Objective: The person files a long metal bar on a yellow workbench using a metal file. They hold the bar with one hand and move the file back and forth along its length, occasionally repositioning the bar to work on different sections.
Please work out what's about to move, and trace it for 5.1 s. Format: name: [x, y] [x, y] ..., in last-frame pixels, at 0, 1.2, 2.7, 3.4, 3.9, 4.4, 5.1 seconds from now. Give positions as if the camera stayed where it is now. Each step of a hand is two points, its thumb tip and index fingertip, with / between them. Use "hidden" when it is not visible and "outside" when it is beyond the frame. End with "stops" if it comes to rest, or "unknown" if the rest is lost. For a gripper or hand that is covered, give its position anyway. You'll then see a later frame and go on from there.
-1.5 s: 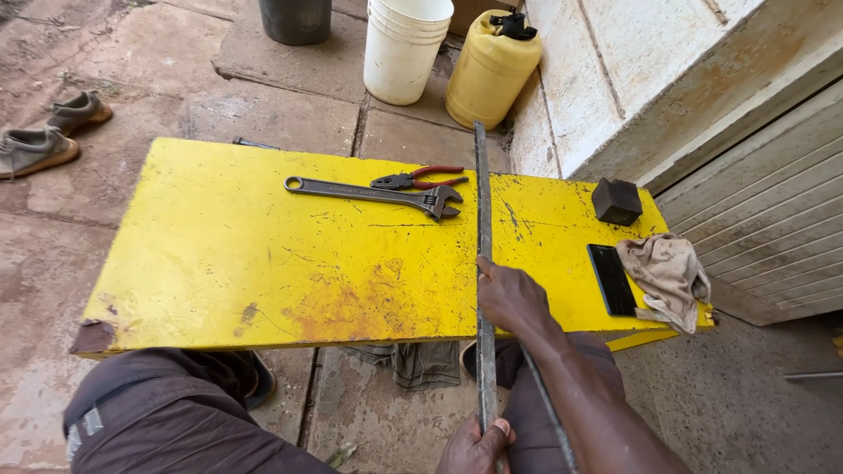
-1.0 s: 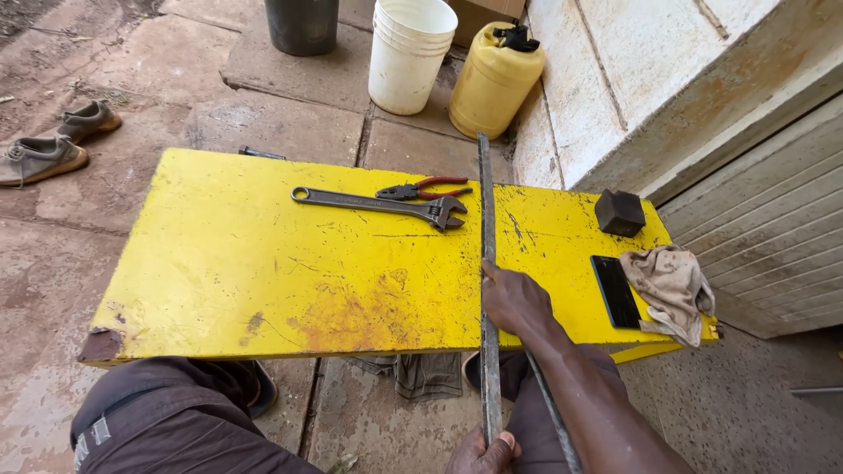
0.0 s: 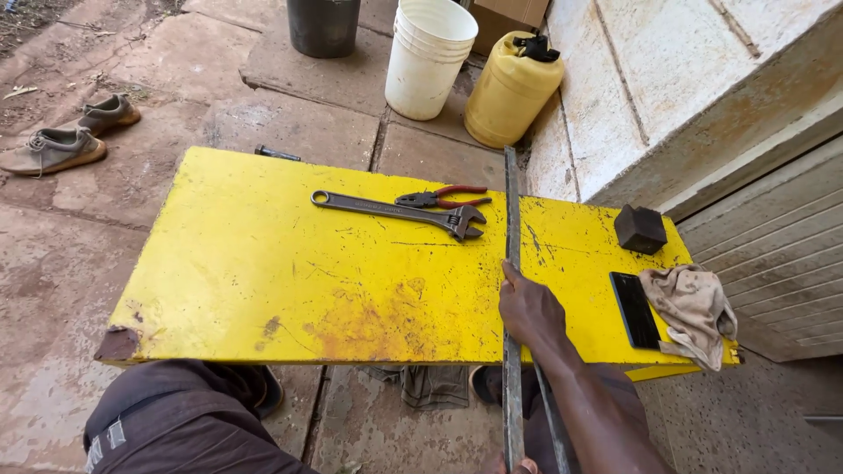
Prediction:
thin metal file: [549, 411] [575, 390] [576, 400] [560, 381] [549, 419] [558, 439] [558, 466]
right hand: [508, 286]/[507, 267] [523, 272]/[519, 255] [515, 285]/[511, 267] [513, 262]/[512, 247] [507, 307]/[510, 286] [513, 337]/[509, 318] [500, 345]/[503, 325]

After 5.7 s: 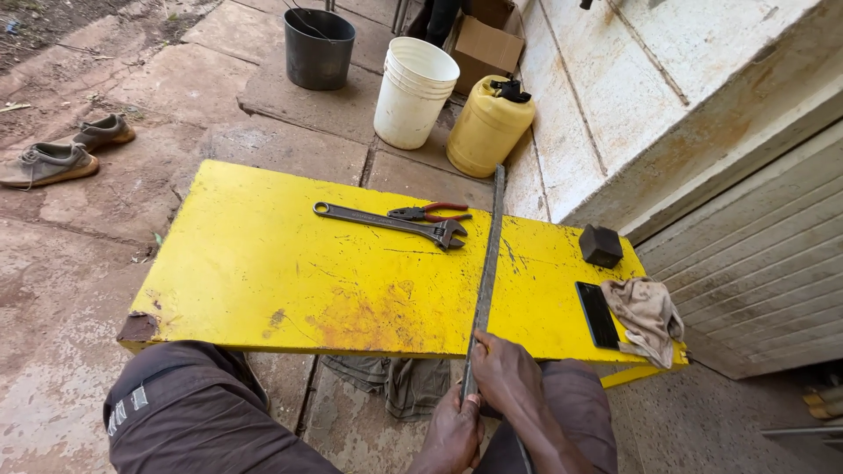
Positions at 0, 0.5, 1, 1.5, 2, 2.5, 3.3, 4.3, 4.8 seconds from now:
thin metal file: [522, 448] [520, 444] [523, 450] [520, 466] [519, 468] [519, 470] [529, 469] [532, 453] [528, 436]
left hand: [476, 390]/[485, 400] [479, 391]/[486, 405] [480, 392]/[481, 394] [480, 388]/[488, 404] [488, 385]/[491, 395] [481, 384]/[487, 400] [480, 382]/[488, 399] [474, 383]/[485, 398] [466, 392]/[465, 386]
right hand: [477, 344]/[479, 331] [480, 328]/[481, 318] [477, 341]/[480, 325] [475, 356]/[475, 338] [469, 367]/[473, 346] [478, 352]/[480, 333] [477, 353]/[482, 334] [479, 329]/[478, 315] [507, 350]/[501, 335]

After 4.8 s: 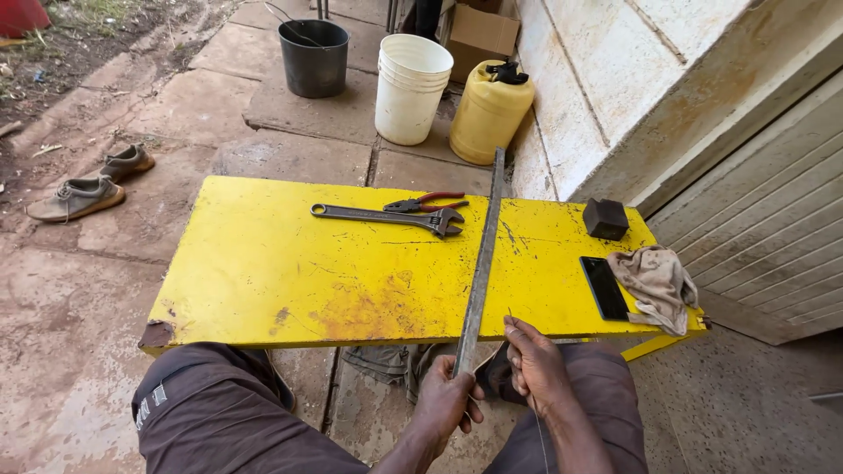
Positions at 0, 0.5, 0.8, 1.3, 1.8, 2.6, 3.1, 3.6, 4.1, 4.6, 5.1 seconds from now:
long flat metal bar: [482, 270] [477, 281] [421, 269] [317, 172] [370, 235] [444, 263] [456, 359] [461, 342] [458, 328] [449, 304] [440, 348]
thin metal file: [536, 413] [522, 409] [532, 415] [529, 410] [523, 403] [587, 354] [555, 386] [529, 413] [527, 394] hidden hidden
left hand: [471, 375]/[470, 369] [432, 379]/[435, 369] [304, 326]/[310, 321] unknown
right hand: [509, 331]/[505, 317] [514, 325]/[498, 320] [527, 328]/[522, 309] [501, 319]/[508, 270] [515, 433]/[482, 409] [596, 363]/[587, 339] [518, 342]/[516, 327] [491, 308]/[489, 299] [488, 301]/[488, 292] [489, 281]/[485, 271] [469, 326]/[467, 311]

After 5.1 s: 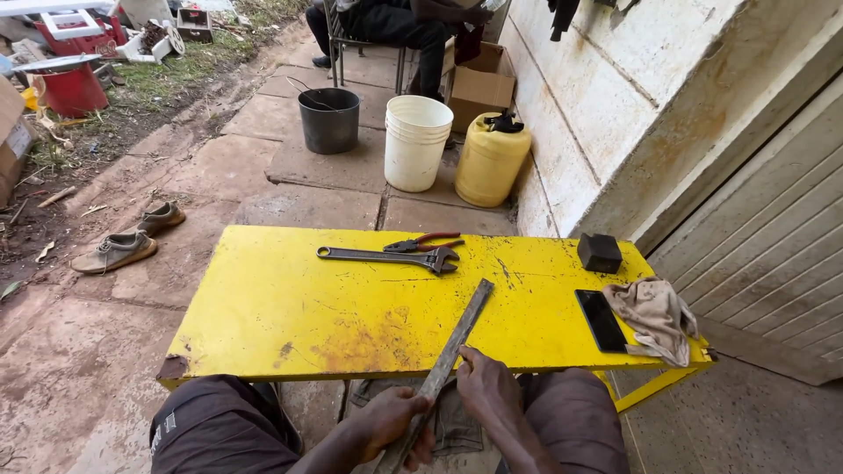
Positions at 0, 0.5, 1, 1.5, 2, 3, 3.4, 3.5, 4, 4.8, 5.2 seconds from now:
long flat metal bar: [433, 382] [449, 368] [453, 366] [440, 370] stops
thin metal file: hidden hidden hidden hidden [496, 470] [511, 435] [506, 424] [503, 431] [519, 430] [526, 420] [527, 425]
left hand: [430, 396]/[432, 412] [447, 384]/[456, 396] [447, 376]/[457, 397] [434, 386]/[442, 400] [442, 373]/[451, 398] stops
right hand: [462, 361]/[462, 346] [466, 346]/[468, 335] [476, 338]/[483, 324] [480, 346]/[476, 331] [470, 354]/[468, 339] [475, 327]/[476, 319] [473, 314]/[479, 304] [472, 326]/[478, 315] [484, 320]/[485, 308] stops

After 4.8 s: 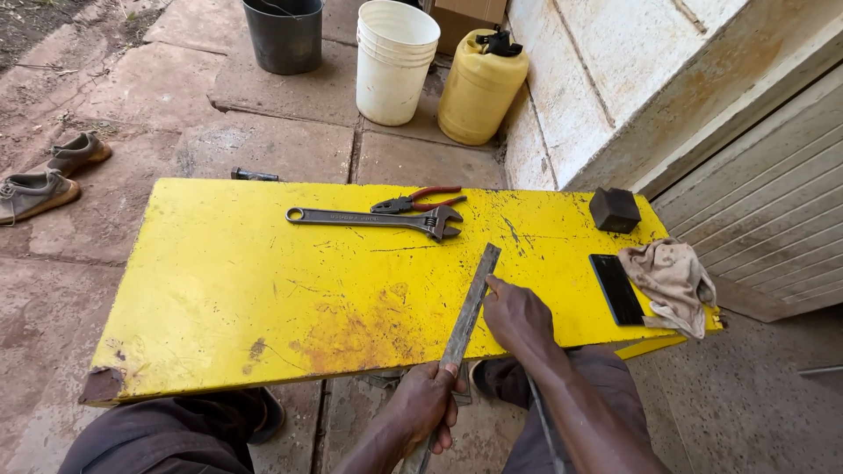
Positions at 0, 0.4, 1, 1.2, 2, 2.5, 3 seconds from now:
thin metal file: [540, 406] [542, 412] [533, 372] [532, 406] [551, 382] [540, 434] [533, 449]
right hand: [495, 292]/[492, 278] [494, 294]/[492, 278] [496, 266]/[494, 251] [494, 288]/[495, 273] [500, 272]/[498, 258] [486, 314]/[482, 295] [481, 326]/[485, 310]

